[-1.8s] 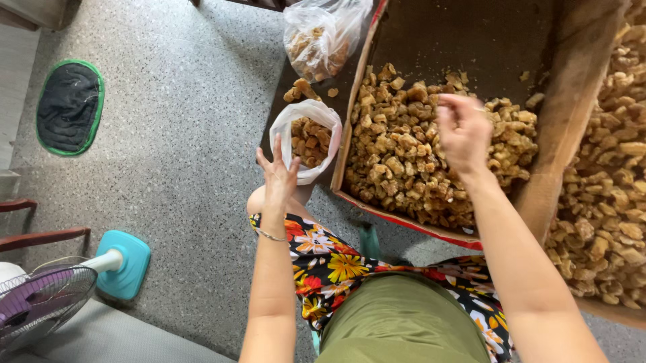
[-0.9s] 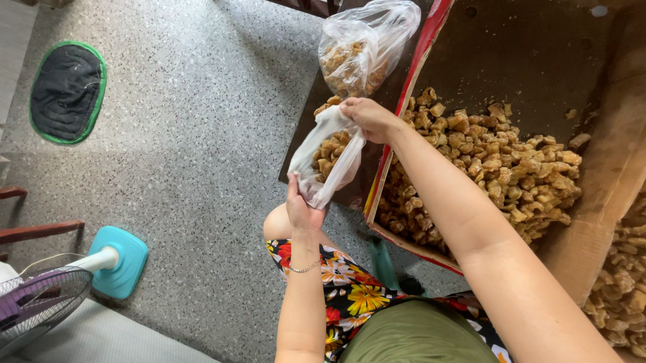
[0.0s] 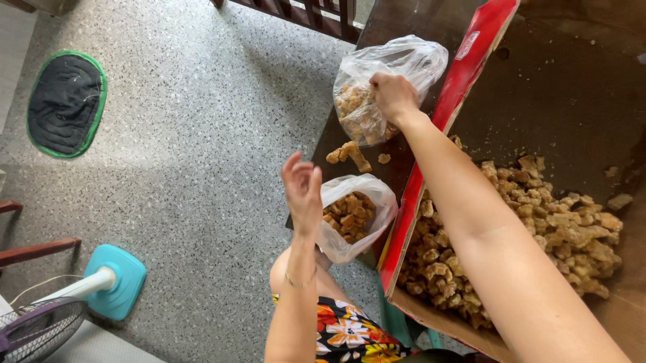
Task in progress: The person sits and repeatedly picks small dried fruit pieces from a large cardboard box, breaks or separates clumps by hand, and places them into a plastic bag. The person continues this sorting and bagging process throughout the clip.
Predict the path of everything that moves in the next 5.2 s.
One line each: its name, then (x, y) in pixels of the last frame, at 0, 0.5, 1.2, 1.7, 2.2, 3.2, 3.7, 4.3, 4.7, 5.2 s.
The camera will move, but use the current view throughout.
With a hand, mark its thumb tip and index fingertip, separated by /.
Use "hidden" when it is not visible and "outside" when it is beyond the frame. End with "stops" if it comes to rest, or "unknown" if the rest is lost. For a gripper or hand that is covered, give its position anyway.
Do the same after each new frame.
translucent plastic bag of small fruit bits: (378, 89) (378, 84) (381, 79) (370, 91) (361, 104) (379, 65) (375, 71) (375, 71) (373, 71) (383, 73)
small round dried fruit piece: hidden (362, 85) (364, 80) (456, 189) hidden hidden hidden hidden hidden hidden
left hand: (317, 170)/(301, 155) (342, 67)/(344, 48) (341, 95)/(340, 83) (336, 98)/(318, 89) (320, 121)/(326, 114) (338, 73)/(340, 74) (321, 92)/(328, 84) (351, 88)/(342, 79) (353, 107)/(334, 72) (372, 157)/(371, 152)
right hand: (373, 90)/(371, 82) (377, 61)/(364, 81) (379, 70)/(360, 74) (460, 201)/(448, 183) (385, 71)/(396, 45) (407, 13)/(408, 10) (429, 21)/(421, 8) (406, 41)/(408, 25) (425, 57)/(414, 12) (405, 110)/(401, 83)

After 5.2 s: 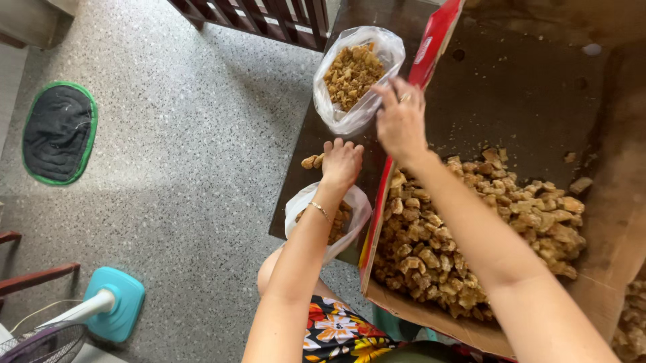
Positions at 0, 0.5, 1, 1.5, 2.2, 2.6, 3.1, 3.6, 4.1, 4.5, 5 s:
white plastic bag of darker fruit chunks: (338, 222) (338, 222) (338, 222) (338, 222) (362, 221) (403, 277) stops
elongated dried fruit piece: (312, 161) (312, 161) (319, 162) (338, 161) stops
handful of golden dried fruit pieces: hidden hidden hidden hidden hidden hidden hidden (534, 290) (530, 297) (554, 302) (579, 312)
left hand: (358, 159)/(357, 154) (361, 165)/(357, 156) (326, 162)/(331, 140) (335, 217)/(324, 187) (338, 230)/(335, 201) (489, 284)/(498, 262) (489, 282)/(491, 267) (533, 288)/(521, 275) (537, 296)/(519, 282) (526, 288)/(528, 277) (528, 282)/(533, 262)
right hand: (382, 111)/(375, 86) (381, 119)/(372, 101) (385, 119)/(375, 104) (454, 173)/(455, 150) (556, 286)/(564, 270) (609, 301)/(622, 290) (604, 292)/(606, 287) (570, 310)/(545, 287) (543, 302)/(529, 291) (572, 295)/(558, 289) (626, 298)/(596, 293)

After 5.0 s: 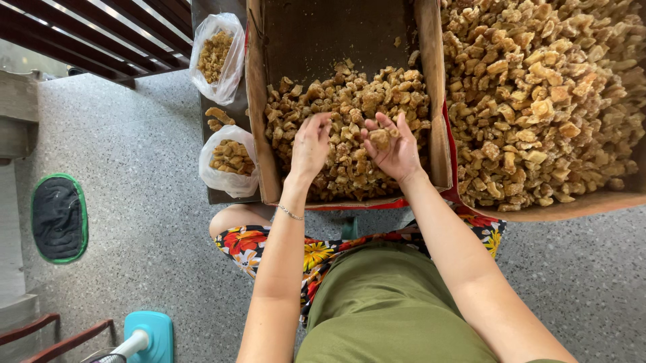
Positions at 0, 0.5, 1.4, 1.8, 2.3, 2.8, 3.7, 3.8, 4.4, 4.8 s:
handful of golden dried fruit pieces: (382, 137) (401, 134) (378, 132) (393, 132) (391, 132) (370, 140) (382, 136) (380, 139) (379, 142) (404, 113)
left hand: (331, 130)/(333, 116) (343, 164)/(340, 143) (358, 134)/(359, 111) (344, 142)/(347, 133) (352, 130)/(357, 125) (347, 130)/(358, 134) (377, 142)/(375, 119) (372, 136)/(370, 115) (229, 159)/(219, 151) (283, 141)/(282, 131)
right hand: (404, 111)/(379, 116) (421, 110)/(397, 111) (410, 109)/(381, 110) (402, 111)/(390, 110) (401, 111)/(391, 109) (375, 126)/(362, 117) (386, 121)/(374, 121) (385, 123)/(372, 124) (392, 114)/(373, 121) (423, 96)/(410, 92)

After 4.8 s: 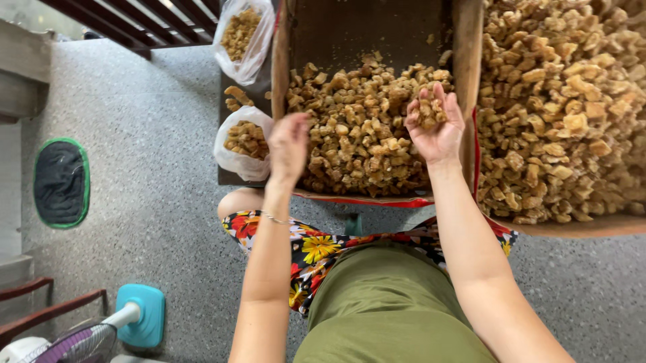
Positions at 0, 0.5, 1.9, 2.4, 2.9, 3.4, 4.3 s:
handful of golden dried fruit pieces: (431, 111) (428, 120) (391, 142) (401, 129) (396, 131) (394, 136) (393, 138)
left hand: (303, 127)/(304, 117) (375, 131)/(381, 124) (376, 123)/(373, 127) (376, 124)/(379, 121) (377, 114)/(387, 108) (362, 127)/(365, 112) (356, 122)/(367, 117)
right hand: (453, 95)/(440, 89) (449, 99)/(432, 101) (388, 124)/(385, 124) (429, 105)/(400, 104) (430, 108)/(388, 101) (410, 107)/(388, 107) (402, 113)/(388, 118)

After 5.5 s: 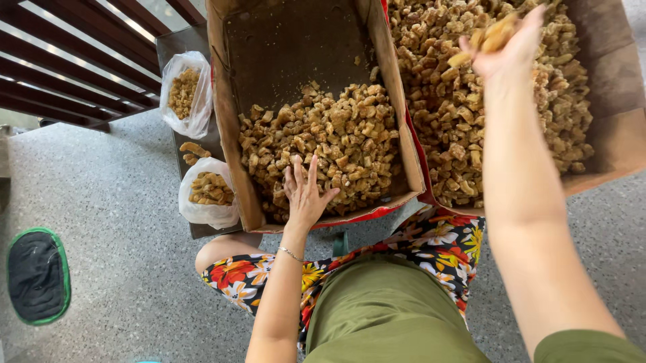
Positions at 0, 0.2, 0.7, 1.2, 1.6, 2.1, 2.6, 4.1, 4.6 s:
handful of golden dried fruit pieces: (490, 38) (529, 7) hidden hidden hidden hidden hidden hidden hidden
handful of golden dried fruit pieces: hidden hidden hidden (324, 158) (329, 160) (328, 162) (355, 159) (327, 159) (350, 158)
left hand: (338, 191)/(315, 157) (336, 195)/(316, 158) (323, 184)/(320, 168) (309, 161)/(311, 151) (318, 162)/(311, 145) (315, 167)/(325, 166) (321, 162)/(322, 146) (317, 154)/(313, 146) (338, 160)/(339, 138)
right hand: (540, 9)/(511, 14) outside (372, 109)/(370, 114) (347, 139)/(333, 139) (335, 156)/(329, 149) (339, 157)/(333, 149) (359, 135)/(347, 138) (338, 156)/(332, 151) (360, 132)/(338, 143)

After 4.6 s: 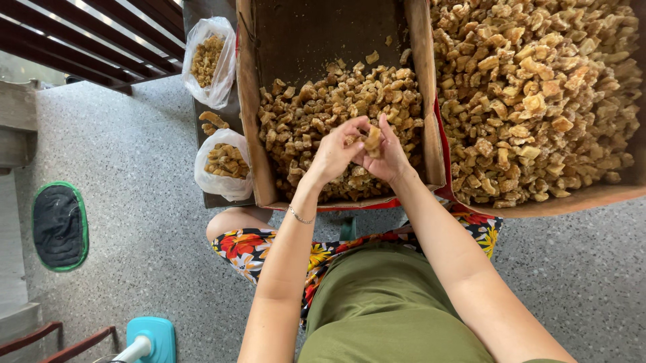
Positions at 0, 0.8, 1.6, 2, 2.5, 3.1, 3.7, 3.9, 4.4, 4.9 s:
handful of golden dried fruit pieces: (372, 142) (388, 136) (358, 141) (357, 142) (361, 143) (369, 143) (377, 145) (377, 141) (370, 145) (356, 149)
left hand: (360, 142)/(364, 119) (325, 138)/(328, 135) (345, 141)/(339, 126) (343, 139)/(347, 137) (340, 141)/(350, 134) (339, 136)/(343, 143) (342, 141)/(356, 142) (341, 138)/(353, 135) (348, 139)/(354, 139) (336, 134)/(340, 144)
right hand: (385, 116)/(361, 126) (403, 111)/(387, 112) (356, 138)/(351, 127) (353, 140)/(350, 131) (373, 124)/(367, 129) (372, 126)/(361, 124) (382, 121)/(373, 126) (385, 120)/(373, 117) (378, 121)/(365, 126) (355, 142)/(347, 140)

